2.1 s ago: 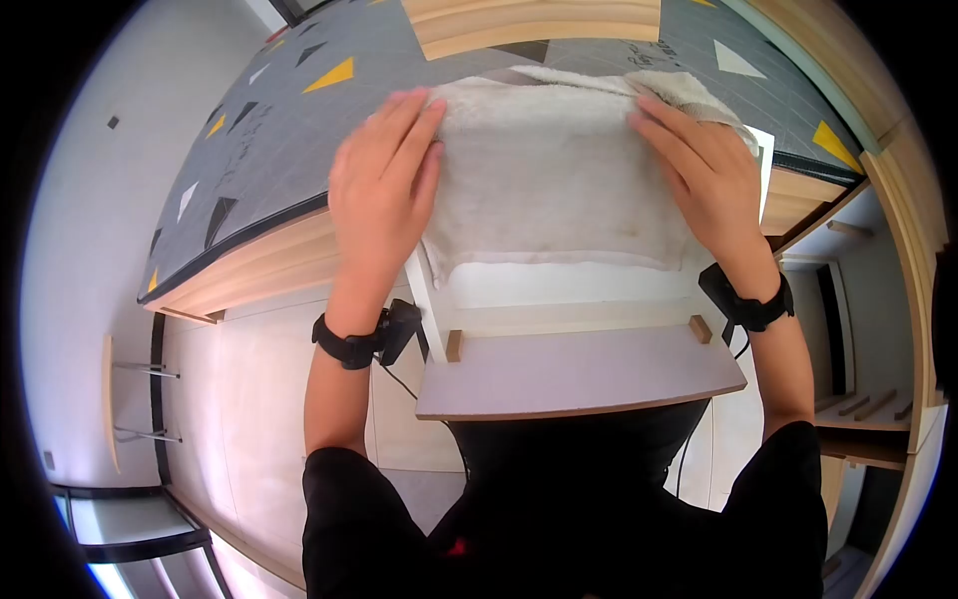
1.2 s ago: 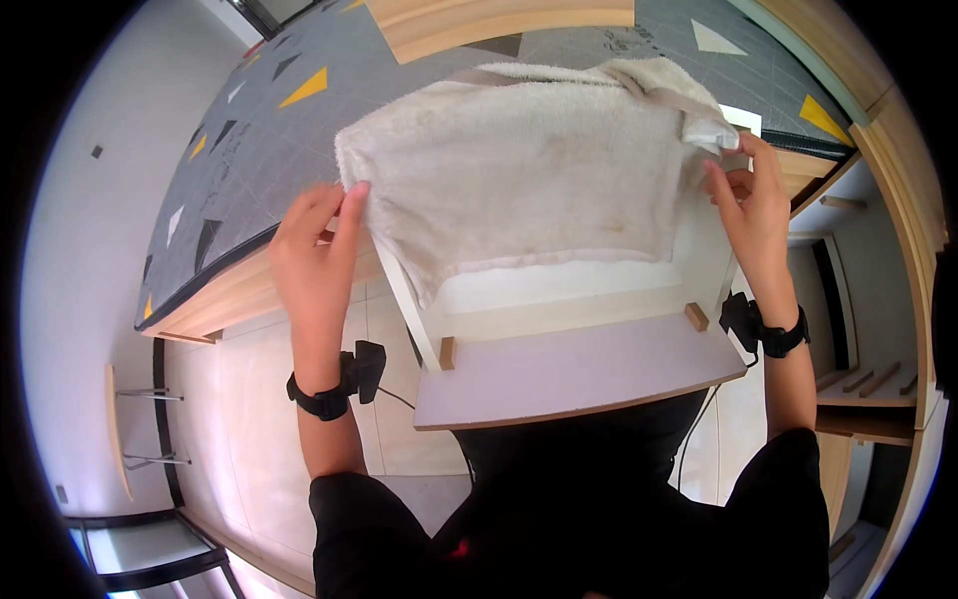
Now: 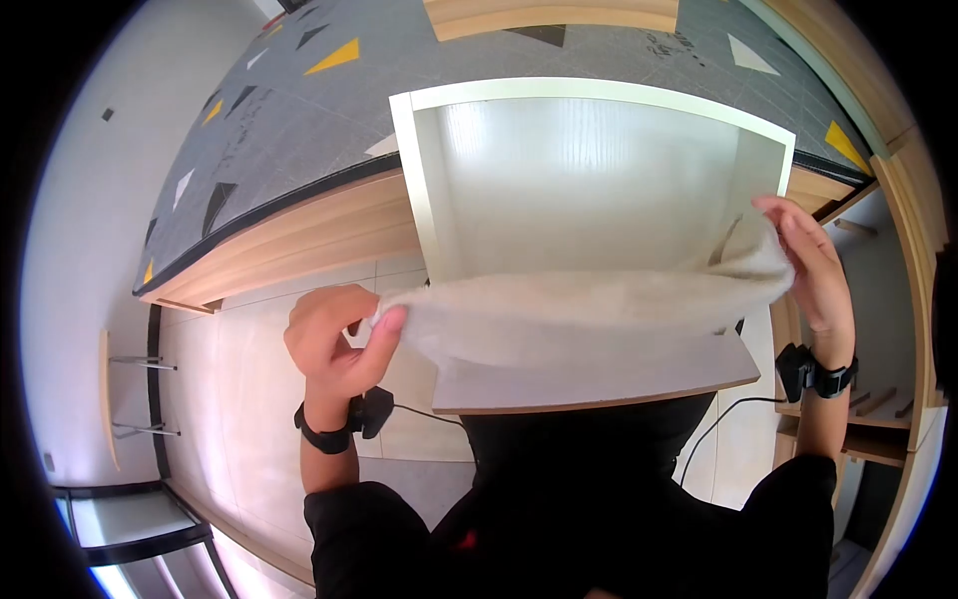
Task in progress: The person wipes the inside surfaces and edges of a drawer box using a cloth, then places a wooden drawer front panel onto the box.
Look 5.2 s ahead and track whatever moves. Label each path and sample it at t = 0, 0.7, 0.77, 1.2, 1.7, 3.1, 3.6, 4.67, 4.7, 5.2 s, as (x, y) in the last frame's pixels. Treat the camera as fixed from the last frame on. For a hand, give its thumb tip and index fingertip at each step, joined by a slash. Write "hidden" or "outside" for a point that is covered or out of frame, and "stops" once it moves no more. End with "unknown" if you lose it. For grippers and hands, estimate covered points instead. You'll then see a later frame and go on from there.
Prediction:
light grey cloth: (576, 311) (571, 235) (571, 232) (519, 170) (537, 196) (645, 277) (666, 265) (512, 123) stops
left hand: (393, 298)/(372, 310) (482, 240)/(470, 219) (496, 232)/(484, 210) (511, 201)/(493, 157) (503, 221)/(491, 169) (477, 234)/(507, 207) (479, 257)/(522, 229) (437, 132)/(380, 91) (432, 136)/(375, 94) (431, 146)/(383, 102)
right hand: (779, 214)/(753, 188) (632, 258)/(618, 203) (625, 249)/(612, 193) (533, 203)/(489, 131) (578, 202)/(576, 108) (799, 280)/(797, 247) (850, 271)/(880, 226) (587, 112)/(575, 67) (575, 110)/(560, 67) (601, 120)/(590, 74)

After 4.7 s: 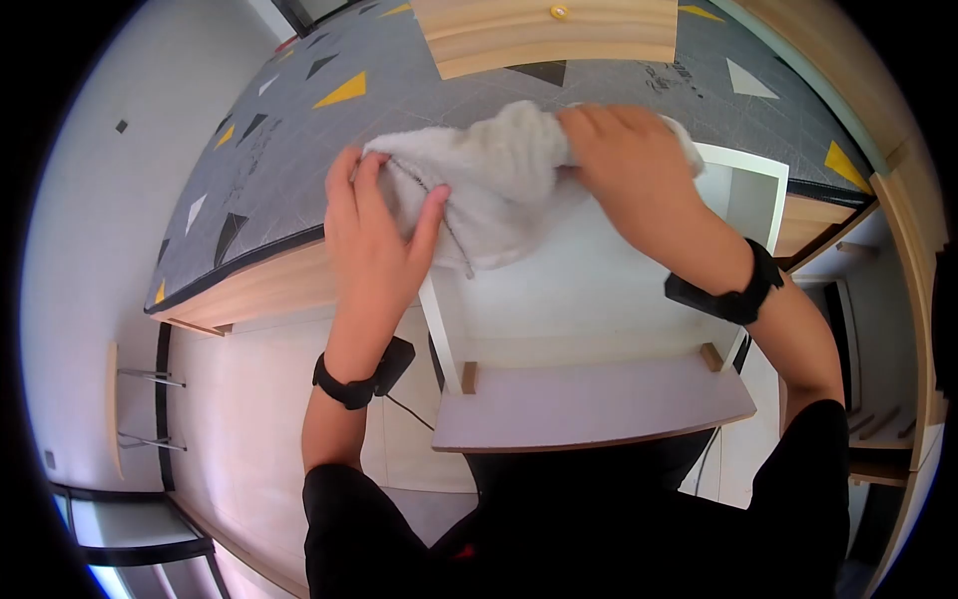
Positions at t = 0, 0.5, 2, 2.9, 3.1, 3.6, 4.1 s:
light grey cloth: (506, 177) (503, 180) (547, 456) (497, 314) (515, 345) (552, 299) (642, 241)
white wooden drawer box: (591, 285) (604, 287) (571, 333) (599, 400) (653, 404) (636, 396) (641, 394)
left hand: (433, 191)/(376, 150) (432, 200)/(384, 157) (406, 457)/(398, 435) (339, 299)/(372, 249) (320, 362)/(355, 246) (434, 369)/(422, 311) (533, 310)/(560, 257)
right hand: (571, 158)/(555, 116) (596, 168)/(583, 123) (661, 461)/(725, 299) (620, 305)/(653, 187) (664, 317)/(693, 186) (642, 345)/(691, 140) (744, 205)/(828, 87)

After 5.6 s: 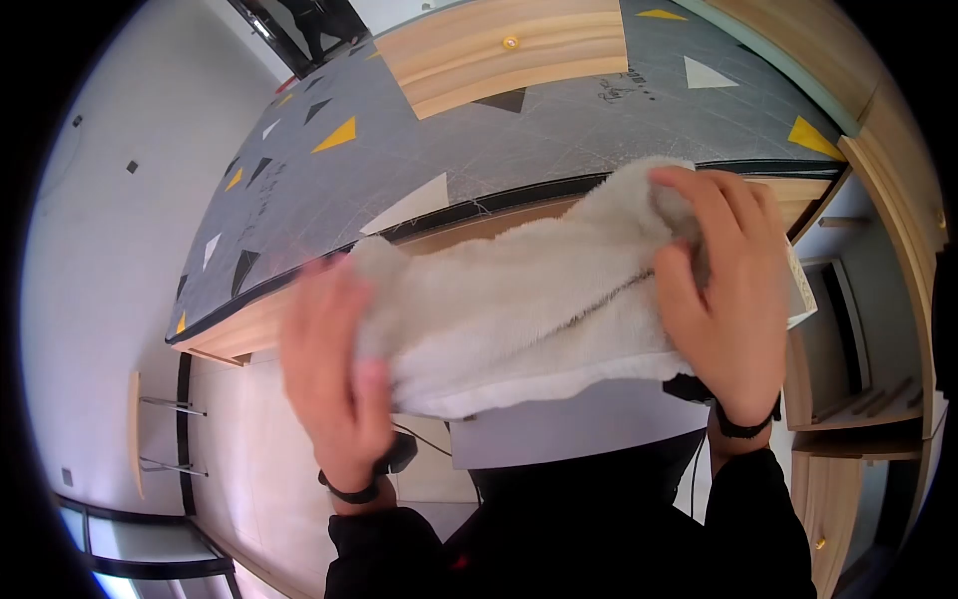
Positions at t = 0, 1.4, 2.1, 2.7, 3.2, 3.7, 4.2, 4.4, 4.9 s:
light grey cloth: (531, 307) (502, 296) (514, 286) (519, 279) (496, 330) (505, 325) (601, 268) (591, 256) (562, 230)
white wooden drawer box: (584, 389) (567, 379) (581, 362) (578, 366) (570, 336) (566, 351) (589, 366) (581, 358) (552, 330)
left hand: (376, 333)/(354, 273) (427, 309)/(449, 280) (406, 331)/(372, 255) (447, 308)/(446, 248) (472, 431)/(427, 355) (510, 403)/(453, 322) (539, 286)/(554, 280) (522, 285)/(543, 276) (475, 273)/(493, 262)
right hand: (678, 240)/(663, 176) (580, 301)/(540, 291) (609, 292)/(571, 267) (608, 294)/(566, 263) (533, 375)/(506, 344) (578, 357)/(561, 301) (720, 290)/(717, 223) (714, 282)/(711, 214) (664, 262)/(674, 185)

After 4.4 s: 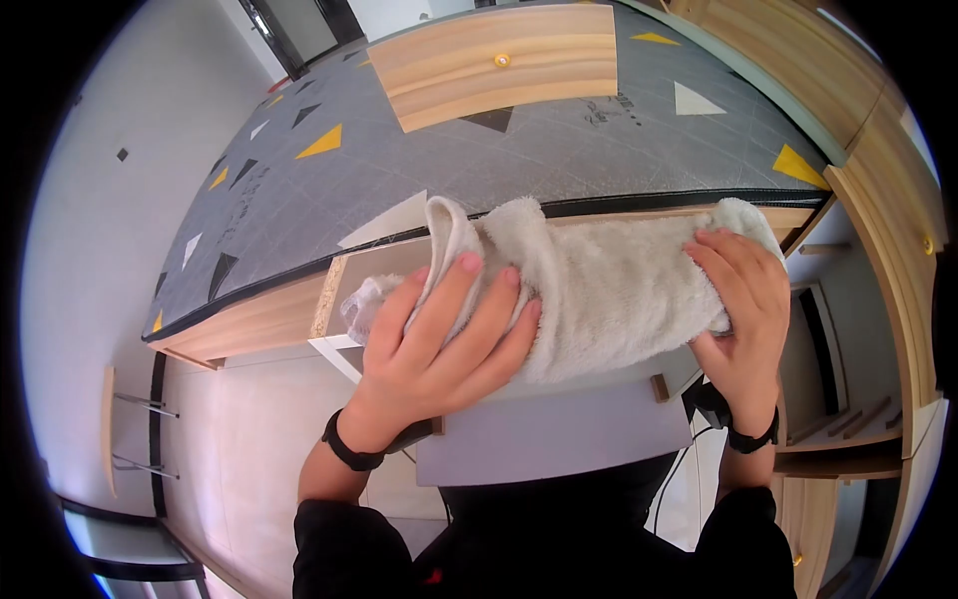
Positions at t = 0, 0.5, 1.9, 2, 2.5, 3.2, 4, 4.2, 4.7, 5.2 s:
light grey cloth: (569, 288) (541, 260) (457, 320) (448, 317) (421, 322) (495, 370) (437, 408) (436, 427) (414, 434) (417, 434)
white wooden drawer box: (554, 389) (526, 360) (480, 390) (477, 392) (448, 375) (511, 330) (549, 347) (555, 364) (562, 399) (554, 392)
left hand: (498, 314)/(520, 307) (451, 299)/(470, 290) (383, 393)/(380, 384) (381, 379)/(373, 375) (370, 391)/(366, 391) (423, 422)/(411, 412) (442, 439)/(437, 425) (448, 444)/(440, 429) stops
right hand: (691, 314)/(692, 248) (641, 294)/(656, 218) (571, 299)/(555, 257) (548, 298)/(530, 257) (477, 306)/(457, 273) (518, 359)/(491, 355) (472, 401)/(452, 388) (472, 420)/(457, 408) (466, 441)/(450, 419) (462, 447)/(443, 422)

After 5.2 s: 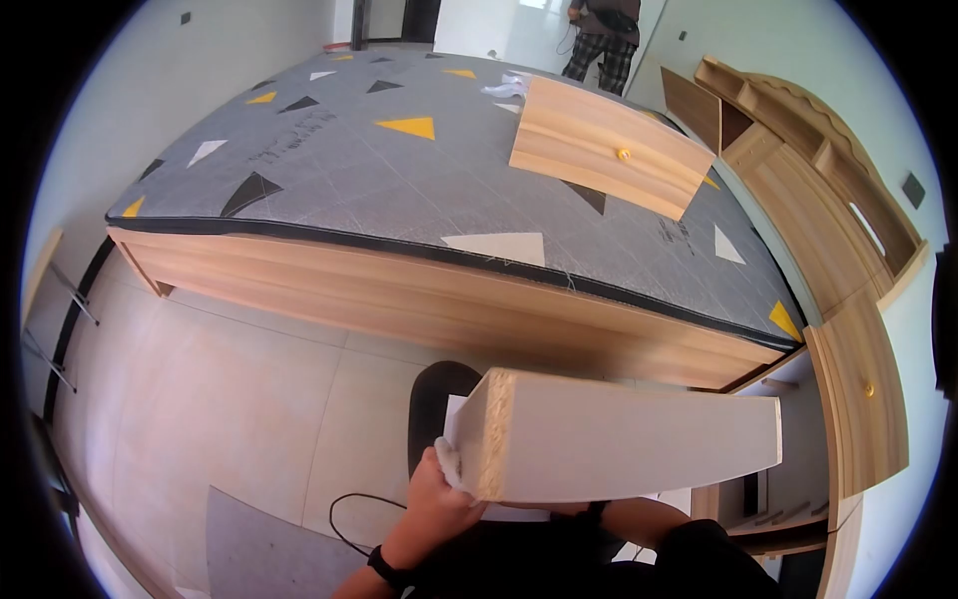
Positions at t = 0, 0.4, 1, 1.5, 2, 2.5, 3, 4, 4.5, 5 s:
light grey cloth: (448, 461) (500, 412) (535, 404) (518, 404) (502, 395) (513, 418) (513, 410) (530, 442) (522, 439) (547, 412)
white wooden drawer box: (606, 446) (617, 393) (616, 377) (604, 379) (604, 375) (608, 389) (616, 377) (595, 405) (584, 402) (592, 396)
left hand: (491, 484)/(494, 466) (503, 440)/(497, 418) (502, 404)/(499, 374) (495, 412)/(498, 382) (496, 420)/(497, 389) (493, 432)/(498, 405) (491, 431)/(498, 404) (484, 453)/(502, 422) (477, 459)/(488, 431) (498, 460)/(493, 431)
right hand: (485, 483)/(469, 455) (505, 455)/(486, 410) (573, 432)/(555, 404) (548, 426)/(532, 412) (524, 427)/(513, 412) (551, 439)/(532, 416) (543, 443)/(531, 416) (586, 455)/(574, 442) (568, 453)/(555, 425) (603, 412)/(596, 365)

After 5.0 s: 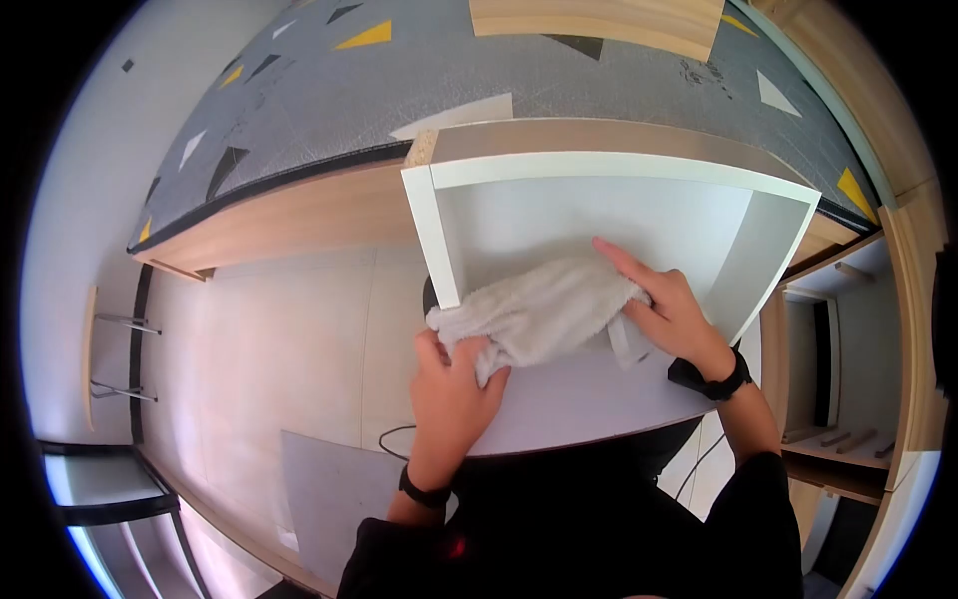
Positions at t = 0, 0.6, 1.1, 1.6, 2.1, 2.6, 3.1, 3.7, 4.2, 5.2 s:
light grey cloth: (542, 310) (500, 273) (484, 322) (517, 336) (633, 329) (659, 225) (659, 276) (650, 295) (639, 300) (664, 386)
white wooden drawer box: (599, 285) (617, 289) (611, 285) (607, 292) (627, 291) (630, 292) (623, 274) (615, 272) (620, 269) (615, 287)
left hand: (497, 370)/(481, 340) (486, 359)/(476, 324) (506, 376)/(487, 340) (529, 392)/(543, 370) (538, 376)/(576, 373) (534, 279)/(585, 243) (529, 301)/(571, 284) (529, 306)/(575, 298) (540, 310)/(583, 301) (565, 364)/(612, 343)
right hand: (619, 304)/(593, 245) (540, 248)/(514, 219) (507, 282)/(486, 259) (546, 333)/(529, 317) (694, 359)/(685, 313) (712, 241)/(729, 185) (781, 305)/(790, 238) (880, 347)/(883, 351) (750, 280)/(753, 253) (710, 379)/(737, 385)

